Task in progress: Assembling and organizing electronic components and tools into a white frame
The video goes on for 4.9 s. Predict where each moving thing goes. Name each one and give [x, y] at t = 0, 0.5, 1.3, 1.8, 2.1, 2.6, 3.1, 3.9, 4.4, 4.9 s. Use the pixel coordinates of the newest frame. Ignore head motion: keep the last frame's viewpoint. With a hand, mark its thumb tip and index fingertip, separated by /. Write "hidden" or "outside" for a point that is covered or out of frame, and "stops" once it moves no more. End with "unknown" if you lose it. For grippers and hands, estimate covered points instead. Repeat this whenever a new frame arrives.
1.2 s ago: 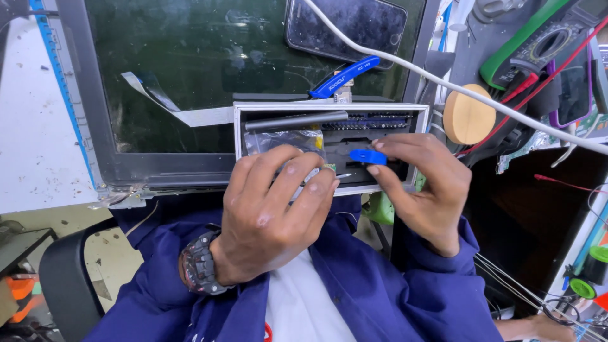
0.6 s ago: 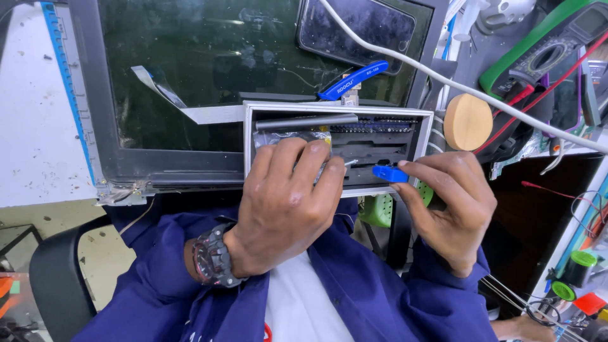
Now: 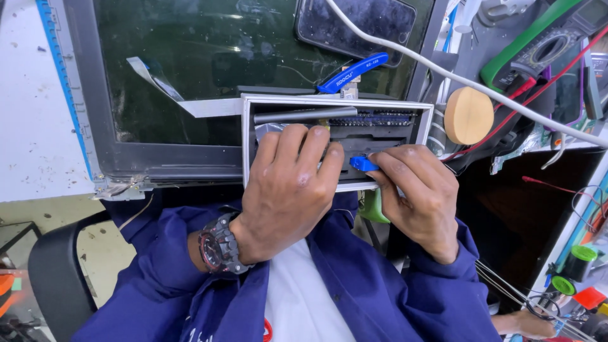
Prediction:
small blue plastic tool: [364, 163] [400, 198] [405, 193] [408, 196] [404, 204] [407, 207] [411, 186] [354, 165] [350, 160] [351, 161]
left hand: [327, 146]/[327, 155] [380, 227]/[394, 162] [388, 206]/[400, 184] [396, 223]/[399, 192] [391, 217]/[393, 201] [387, 210]/[391, 201] [340, 184]/[364, 190] [338, 194]/[304, 202] [316, 167]/[305, 200] [313, 165]/[330, 156]
right hand: [374, 165]/[374, 161] [408, 201]/[414, 183] [422, 202]/[418, 187] [414, 194]/[423, 188] [413, 206]/[427, 203] [418, 205]/[429, 197] [417, 188]/[430, 171] [369, 164]/[363, 166] [372, 166]/[361, 163] [363, 161]/[358, 160]

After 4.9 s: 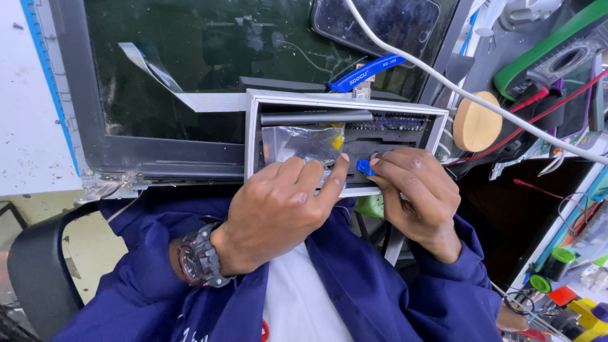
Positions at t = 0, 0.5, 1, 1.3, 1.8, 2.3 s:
small blue plastic tool: [366, 166] [404, 169] [382, 167] [382, 166] [421, 159] [414, 154]
small green circuit board: [329, 166] [343, 182] stops
right hand: [378, 167]/[373, 167] [411, 174]/[419, 169] [399, 170]/[386, 170] [400, 163]/[394, 177] [427, 161]/[440, 157] [424, 151]/[427, 153]

